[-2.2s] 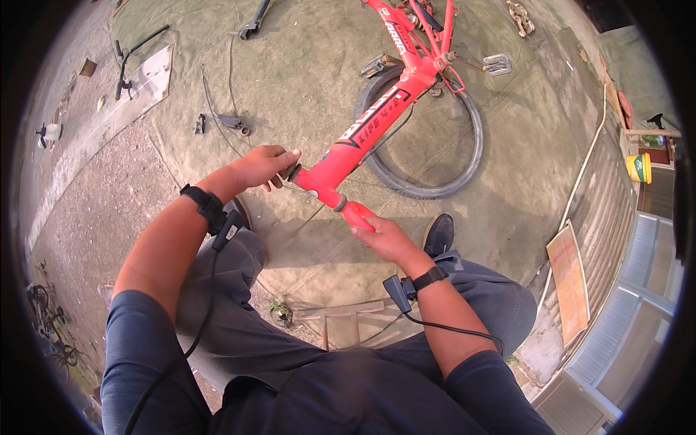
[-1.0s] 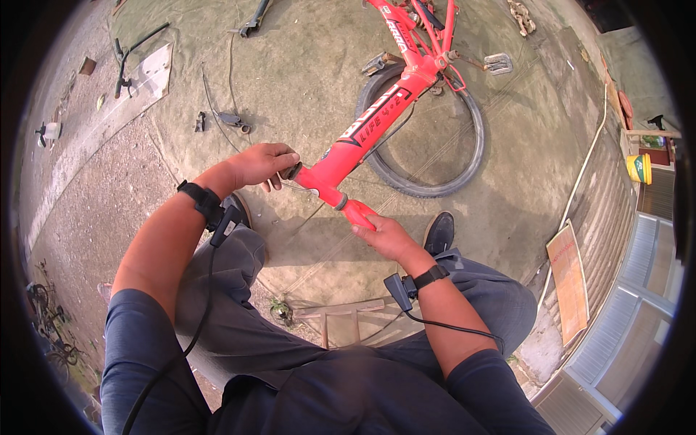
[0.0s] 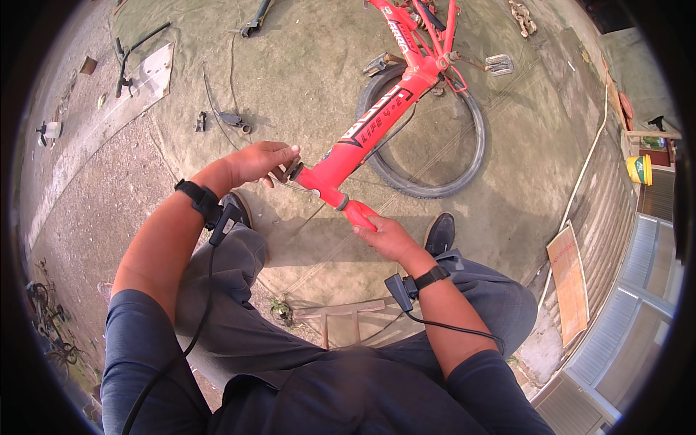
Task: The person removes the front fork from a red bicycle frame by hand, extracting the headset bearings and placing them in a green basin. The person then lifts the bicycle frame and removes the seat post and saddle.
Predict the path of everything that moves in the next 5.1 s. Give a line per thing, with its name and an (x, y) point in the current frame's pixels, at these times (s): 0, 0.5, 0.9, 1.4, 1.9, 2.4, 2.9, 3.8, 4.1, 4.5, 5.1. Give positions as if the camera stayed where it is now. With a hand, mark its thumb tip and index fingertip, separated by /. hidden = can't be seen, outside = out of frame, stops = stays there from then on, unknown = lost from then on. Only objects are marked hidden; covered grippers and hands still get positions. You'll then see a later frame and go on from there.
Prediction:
left hand: (297, 143)/(295, 163) (294, 146)/(284, 173) (296, 141)/(286, 169) (299, 146)/(288, 172) (296, 147)/(283, 174) (299, 155)/(296, 161) (298, 158)/(292, 168) (301, 163)/(294, 170) (300, 163)/(298, 166) (299, 161)/(287, 176) (299, 162)/(294, 169)

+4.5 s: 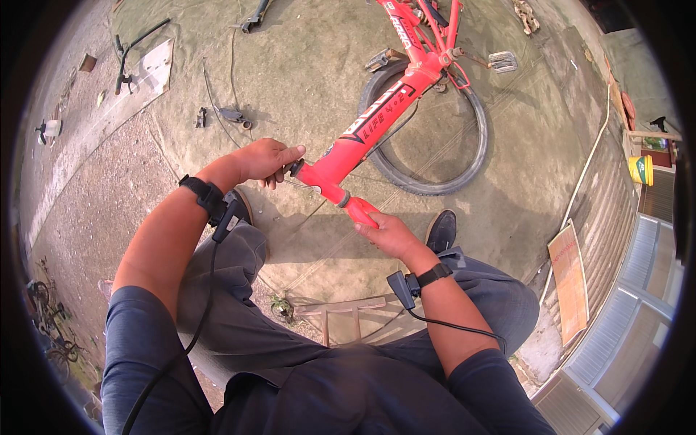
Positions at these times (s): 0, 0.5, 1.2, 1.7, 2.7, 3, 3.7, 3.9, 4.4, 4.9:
red bicycle frame: (409, 87) (409, 87) (409, 87) (409, 87) (407, 88) (407, 88) (406, 85) (402, 84) (393, 82) (397, 81)
red front fork: (362, 211) (361, 211) (362, 212) (361, 211) (362, 211) (363, 211) (374, 217) (373, 215) (381, 221) (382, 225)
dark threaded headset race: (291, 164) (292, 164) (292, 164) (292, 165) (244, 150) stops
left hand: (300, 157)/(288, 173) (300, 158)/(295, 165) (301, 157)/(292, 167) (300, 159)/(294, 168) (249, 161)/(246, 146) (220, 155)/(213, 135) (295, 175)/(303, 145) (293, 172)/(300, 144) (290, 153)/(290, 139) (285, 144)/(280, 134)
right hand: (356, 228)/(360, 226) (357, 227)/(359, 224) (356, 227)/(360, 226) (356, 227)/(360, 226) (356, 227)/(359, 224) (357, 226)/(361, 224) (368, 230)/(372, 228) (371, 231)/(374, 227) (378, 237)/(381, 232) (378, 239)/(383, 236)

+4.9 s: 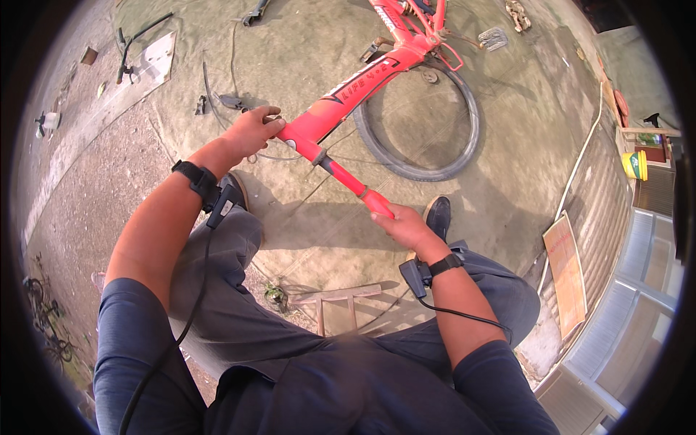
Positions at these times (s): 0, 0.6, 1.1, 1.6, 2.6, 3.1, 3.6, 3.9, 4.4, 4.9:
red bicycle frame: (389, 65) (401, 74) stops
red front fork: (376, 203) (389, 219) (417, 271) (381, 274) (446, 197) (496, 163) (488, 156) (485, 154) (482, 155) (451, 182)
left hand: (282, 122)/(277, 114) (273, 89)/(266, 75) (431, 299)/(436, 252) (419, 325)/(405, 307) (396, 249)/(380, 202) (390, 237)/(388, 237) (392, 235)/(394, 242) (391, 233)/(391, 242) (391, 235)/(385, 241) (386, 227)/(376, 213)
right hand: (373, 216)/(377, 216) (389, 231)/(386, 237) (403, 287)/(396, 276) (370, 284)/(369, 265) (436, 227)/(429, 209) (501, 192)/(484, 170) (515, 179)/(476, 159) (512, 180)/(473, 161) (507, 181)/(471, 162) (483, 202)/(456, 182)

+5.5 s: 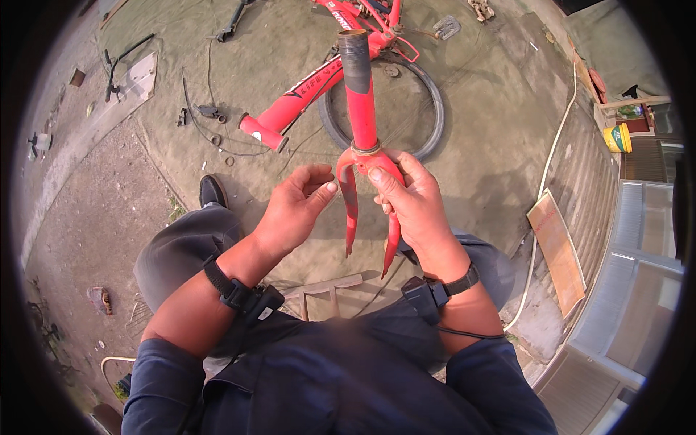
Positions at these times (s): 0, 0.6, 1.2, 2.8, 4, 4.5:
red front fork: (365, 161) (400, 151) (405, 153) (402, 156) (388, 138) (385, 136)
caged ball bearing ring: hidden (276, 144) (276, 144) (275, 147) (304, 171) (330, 158)
left hand: (334, 185)/(331, 170) (274, 155)/(279, 155) (271, 149)/(277, 149) (277, 144)/(286, 145) (304, 182)/(307, 156) (326, 177)/(336, 134)
right hand: (377, 169)/(372, 155) (412, 162)/(404, 145) (418, 165)/(408, 149) (414, 164)/(402, 149) (393, 156)/(396, 131) (373, 163)/(396, 113)

